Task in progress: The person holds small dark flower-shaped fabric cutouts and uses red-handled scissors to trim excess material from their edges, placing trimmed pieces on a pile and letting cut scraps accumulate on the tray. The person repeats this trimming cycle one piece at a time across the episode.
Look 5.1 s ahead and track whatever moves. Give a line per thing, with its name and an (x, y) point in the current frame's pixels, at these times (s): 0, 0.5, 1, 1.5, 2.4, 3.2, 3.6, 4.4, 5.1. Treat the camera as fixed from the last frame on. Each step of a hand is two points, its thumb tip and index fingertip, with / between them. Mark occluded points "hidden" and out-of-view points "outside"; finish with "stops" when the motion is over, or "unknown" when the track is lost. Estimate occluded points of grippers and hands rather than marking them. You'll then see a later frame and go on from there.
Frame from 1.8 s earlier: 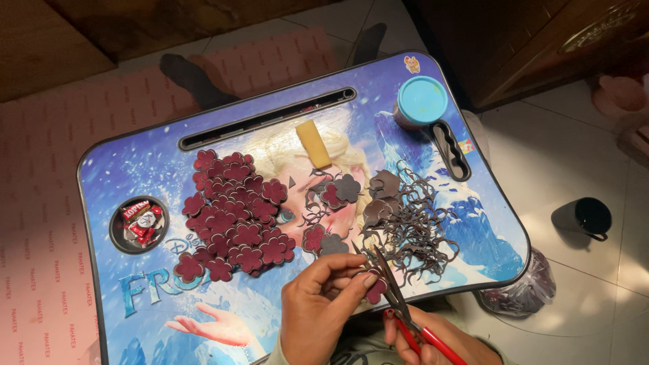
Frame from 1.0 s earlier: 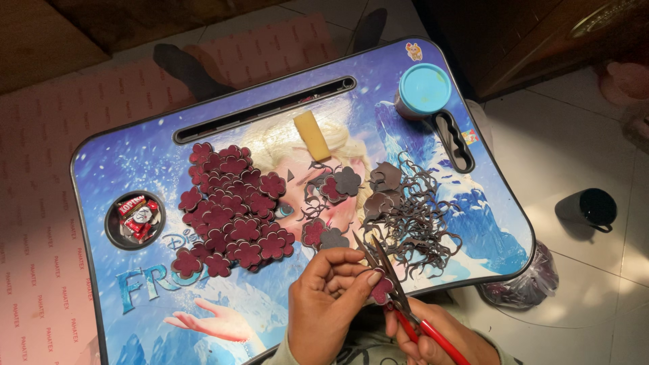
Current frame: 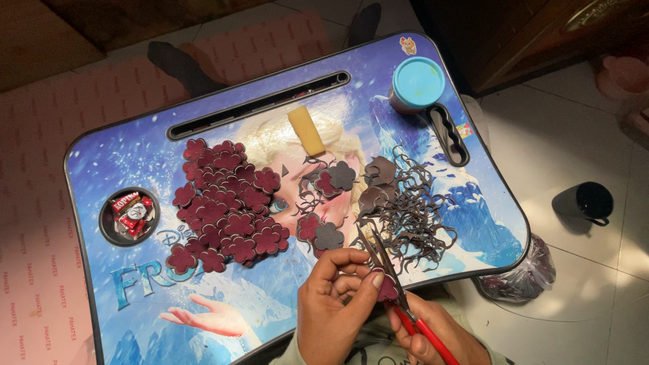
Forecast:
maroon flower cutout: (384, 286) (376, 285) (367, 283) (358, 283) (350, 280) (329, 247) (354, 264) (370, 272) (369, 273)
left hand: (376, 280)/(366, 260) (370, 277)/(357, 252) (363, 277)/(352, 251) (356, 275)/(346, 253) (346, 271)/(337, 252) (326, 254)/(314, 224) (360, 266)/(361, 243) (374, 282)/(356, 238) (374, 283)/(355, 241)
right hand: (424, 332)/(377, 306) (423, 337)/(381, 299) (419, 340)/(403, 332) (419, 346)/(412, 334) (409, 350)/(412, 335) (417, 338)/(417, 335) (425, 336)/(399, 318) (415, 344)/(398, 323) (416, 345)/(401, 324)

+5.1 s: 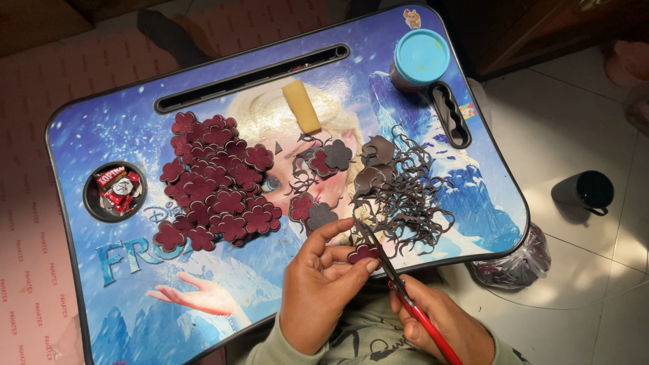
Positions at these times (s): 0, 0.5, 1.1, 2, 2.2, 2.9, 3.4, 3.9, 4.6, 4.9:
maroon flower cutout: (363, 257) (361, 256) (360, 255) (368, 261) (369, 260) (377, 266) (376, 266) (380, 272) (369, 268) (363, 268)
left hand: (368, 266)/(350, 224) (365, 266)/(347, 223) (363, 265)/(344, 223) (370, 264)/(351, 219) (371, 264)/(353, 221) (376, 266)/(365, 234) (376, 266)/(365, 235) (380, 271)/(365, 235) (371, 269)/(357, 230) (366, 267)/(352, 231)
right hand: (408, 328)/(393, 308) (405, 328)/(390, 309) (406, 329)/(397, 314) (408, 326)/(384, 310) (411, 327)/(387, 313) (413, 317)/(385, 311) (410, 321)/(389, 313) (410, 322)/(380, 304) (414, 325)/(390, 316) (410, 326)/(396, 323)

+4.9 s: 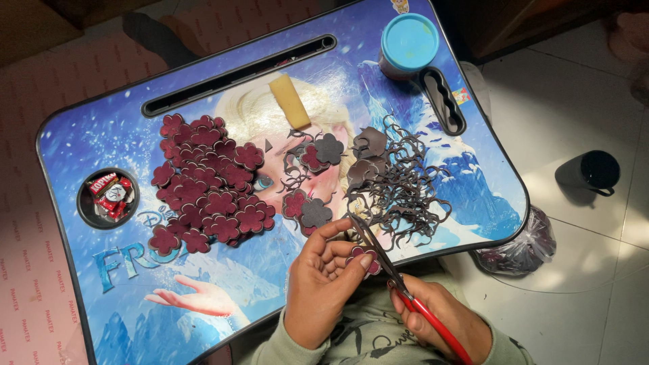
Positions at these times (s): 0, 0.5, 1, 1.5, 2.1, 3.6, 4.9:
maroon flower cutout: (364, 261) (354, 259) (356, 250) (363, 258) (360, 255) (376, 260) (383, 268)
left hand: (367, 260)/(352, 224) (356, 257)/(341, 223) (360, 253)/(336, 215) (370, 266)/(348, 221) (363, 263)/(340, 218) (377, 262)/(366, 236) (380, 267)/(376, 256)
right hand: (413, 317)/(401, 314) (410, 327)/(410, 318) (407, 318)/(401, 310) (408, 324)/(391, 305) (409, 324)/(405, 316) (418, 317)/(389, 308) (413, 319)/(379, 294)

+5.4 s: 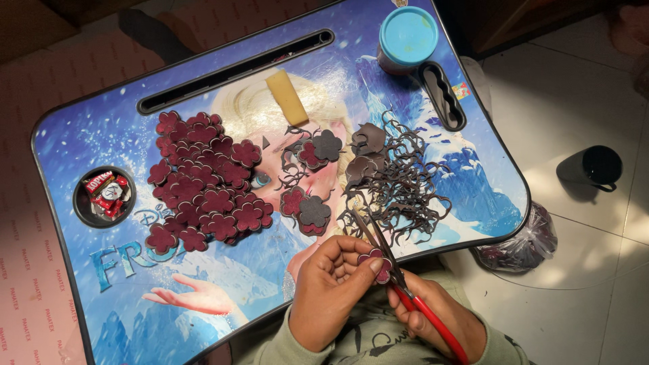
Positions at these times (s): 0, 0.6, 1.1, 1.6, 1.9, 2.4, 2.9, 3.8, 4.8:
red-handled scissors: (398, 278) (397, 279) (398, 280) (410, 269) (403, 267) (397, 263) (396, 263) (397, 263) (396, 273)
maroon flower cutout: (376, 267) (374, 267) (371, 268) (317, 229) (278, 201) stops
maroon flower cutout: (311, 227) (311, 227) (311, 227) (311, 227) (311, 227) (311, 227) (311, 227) (311, 227) (355, 248)
gray-backed maroon flower cutout: (314, 211) (314, 211) (314, 211) (314, 211) (314, 211) (330, 217) (321, 212) (325, 225) (325, 225)
left hand: (375, 266)/(370, 251) (374, 265)/(368, 251) (369, 264)/(368, 253) (300, 226)/(294, 206) (316, 223)/(305, 201) (342, 226)/(330, 195) (313, 218)/(308, 200) (304, 218)/(309, 206) (362, 249)/(361, 233)
right hand: (413, 317)/(384, 297) (413, 319)/(380, 293) (415, 321)/(395, 307) (418, 301)/(410, 300) (412, 301)/(406, 298) (406, 296)/(406, 292) (403, 292)/(402, 291) (407, 297)/(400, 292) (407, 311)/(382, 294)

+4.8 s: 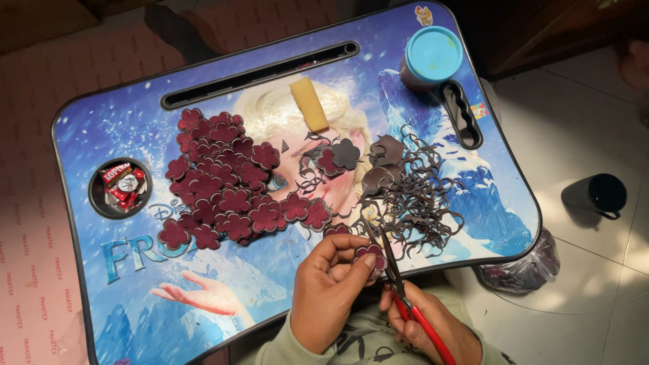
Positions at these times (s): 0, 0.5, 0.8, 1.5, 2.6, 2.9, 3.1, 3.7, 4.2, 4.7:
left hand: (367, 260)/(366, 244) (371, 272)/(366, 251) (372, 272)/(366, 250) (364, 271)/(358, 246) (371, 269)/(357, 237) (370, 272)/(353, 233) (370, 274)/(352, 230) (365, 271)/(346, 226) (362, 268)/(346, 227) (368, 273)/(348, 226)
right hand: (409, 326)/(382, 307) (405, 324)/(383, 310) (408, 324)/(385, 312) (412, 326)/(393, 324) (408, 329)/(387, 317) (413, 331)/(391, 321) (414, 333)/(397, 326) (412, 337)/(409, 331) (412, 333)/(393, 318) (408, 338)/(391, 320)

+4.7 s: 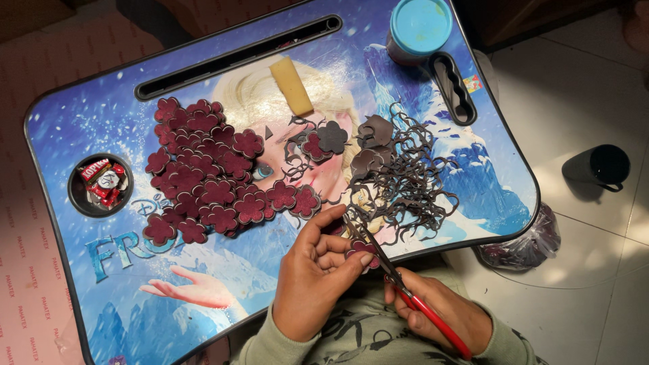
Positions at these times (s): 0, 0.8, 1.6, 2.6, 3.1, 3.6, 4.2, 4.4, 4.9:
maroon flower cutout: (363, 253) (366, 256) (365, 257) (381, 259) (380, 260) (374, 261) (368, 260) (365, 258) (362, 256)
left hand: (365, 258)/(344, 211) (367, 260)/(347, 213) (368, 259)/(348, 211) (380, 258)/(371, 243) (379, 258)/(371, 242) (372, 259)/(368, 242) (366, 256)/(361, 238) (362, 256)/(357, 236) (367, 253)/(351, 220)
right hand: (407, 320)/(391, 302) (407, 321)/(392, 302) (411, 321)/(402, 307) (416, 311)/(383, 293) (412, 308)/(382, 292) (412, 314)/(391, 300) (415, 317)/(405, 309) (415, 319)/(407, 311) (408, 320)/(393, 302)

